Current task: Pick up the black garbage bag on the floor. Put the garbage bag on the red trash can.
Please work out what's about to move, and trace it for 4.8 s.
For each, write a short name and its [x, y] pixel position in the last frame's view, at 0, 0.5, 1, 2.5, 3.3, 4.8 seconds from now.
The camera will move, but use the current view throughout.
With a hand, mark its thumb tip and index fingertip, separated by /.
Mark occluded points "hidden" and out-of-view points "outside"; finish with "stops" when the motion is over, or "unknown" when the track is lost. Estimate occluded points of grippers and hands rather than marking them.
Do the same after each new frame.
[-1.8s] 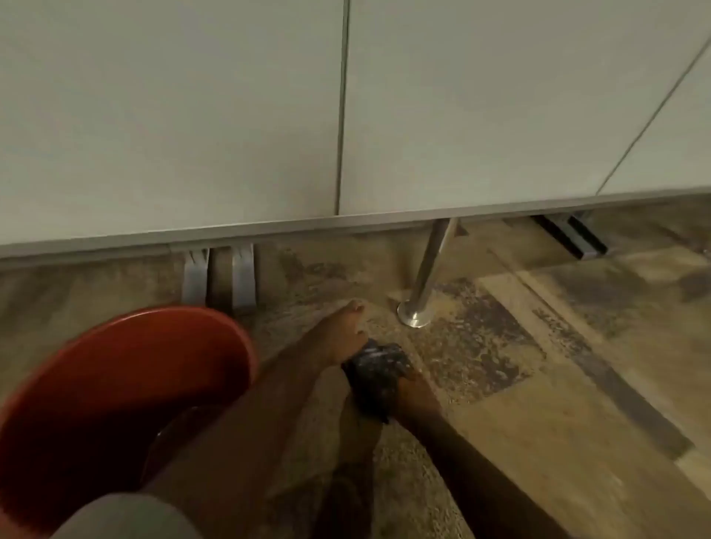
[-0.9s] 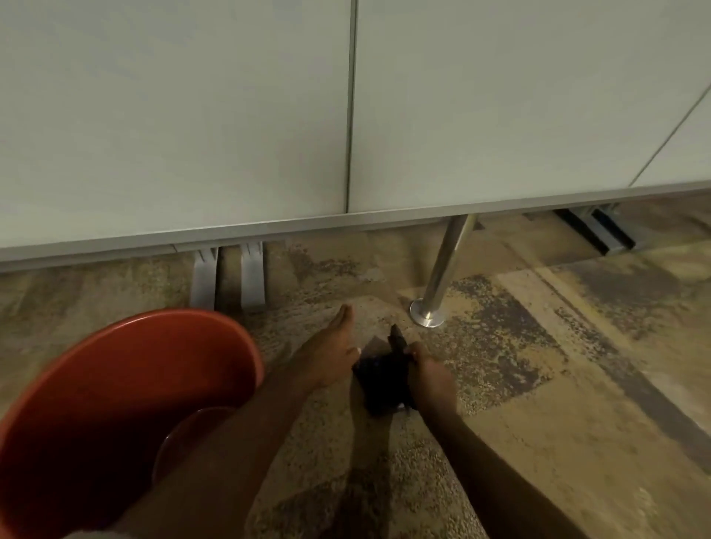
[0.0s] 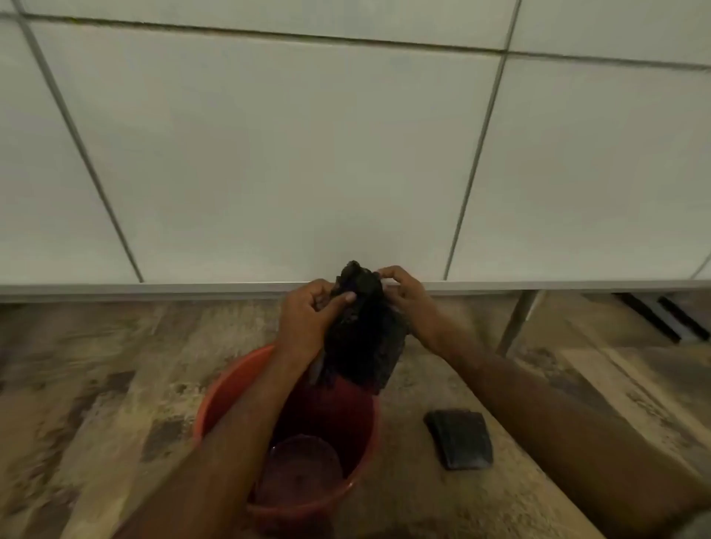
black garbage bag: [361, 331] [267, 348] [275, 370] [280, 392] [276, 415] [251, 414]
red trash can: [291, 433] [291, 433] [291, 433] [291, 433] [291, 433] [271, 505]
left hand: [355, 293]/[342, 306] [263, 312]/[256, 336] [204, 330]/[216, 342] [188, 372]/[189, 390] [213, 385]/[209, 389] [192, 381]/[176, 418]
right hand: [379, 284]/[372, 283] [261, 334]/[261, 354] [347, 321]/[341, 325] [364, 336]/[347, 332] [277, 370]/[279, 378] [292, 342]/[293, 354]

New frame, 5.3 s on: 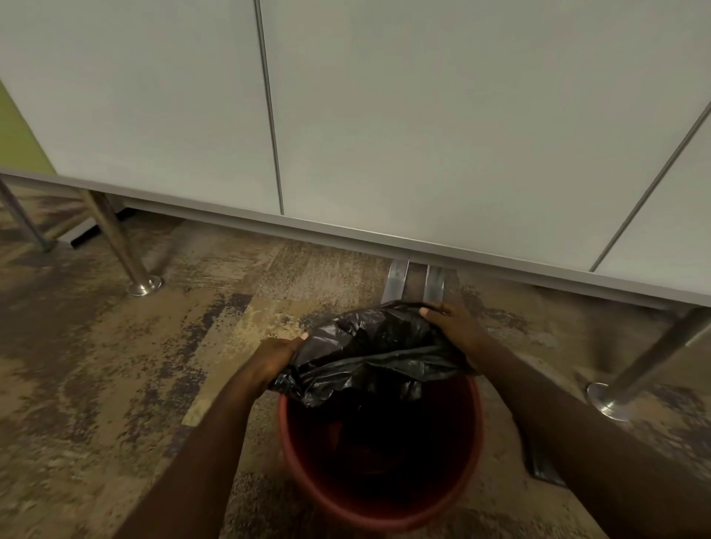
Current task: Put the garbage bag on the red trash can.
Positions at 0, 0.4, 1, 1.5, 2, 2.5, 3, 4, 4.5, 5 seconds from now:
black garbage bag: [372, 358] [377, 342] [384, 342] [389, 355] [388, 378] [384, 370] [389, 369] [430, 441] [426, 446] [426, 447]
red trash can: [380, 425] [383, 383] [383, 383] [383, 383] [383, 383] [383, 383] [388, 380] [434, 447] [429, 445] [426, 448]
left hand: [307, 335]/[310, 358] [286, 347]/[294, 359] [370, 364]/[358, 320] [382, 456]/[397, 419] [350, 451]/[346, 447] [280, 399]/[286, 390] [327, 338]/[323, 352] [354, 380]/[359, 383] [352, 390]/[362, 387] [349, 385]/[350, 384]
right hand: [420, 309]/[418, 309] [451, 352]/[447, 318] [449, 347]/[438, 320] [401, 437]/[391, 412] [453, 454]/[454, 452] [480, 427]/[457, 413] [439, 305]/[432, 328] [390, 404]/[395, 405] [403, 423]/[395, 405] [417, 445]/[416, 433]

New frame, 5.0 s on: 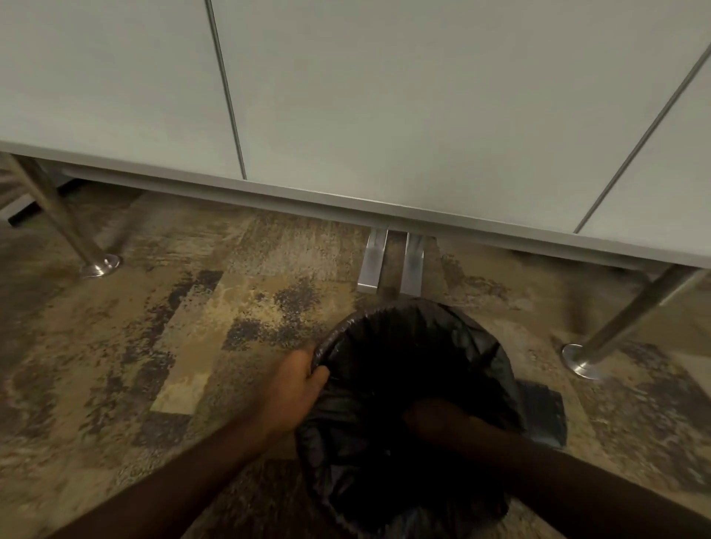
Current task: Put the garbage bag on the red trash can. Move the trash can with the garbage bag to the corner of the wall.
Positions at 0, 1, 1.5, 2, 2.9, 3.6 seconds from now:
black garbage bag: [409, 420] [377, 273] outside hidden outside outside
red trash can: [409, 425] [384, 249] hidden hidden outside outside
left hand: [325, 363]/[326, 361] [255, 263]/[261, 275] unknown
right hand: [399, 417]/[398, 404] [466, 247]/[470, 207] outside outside outside outside

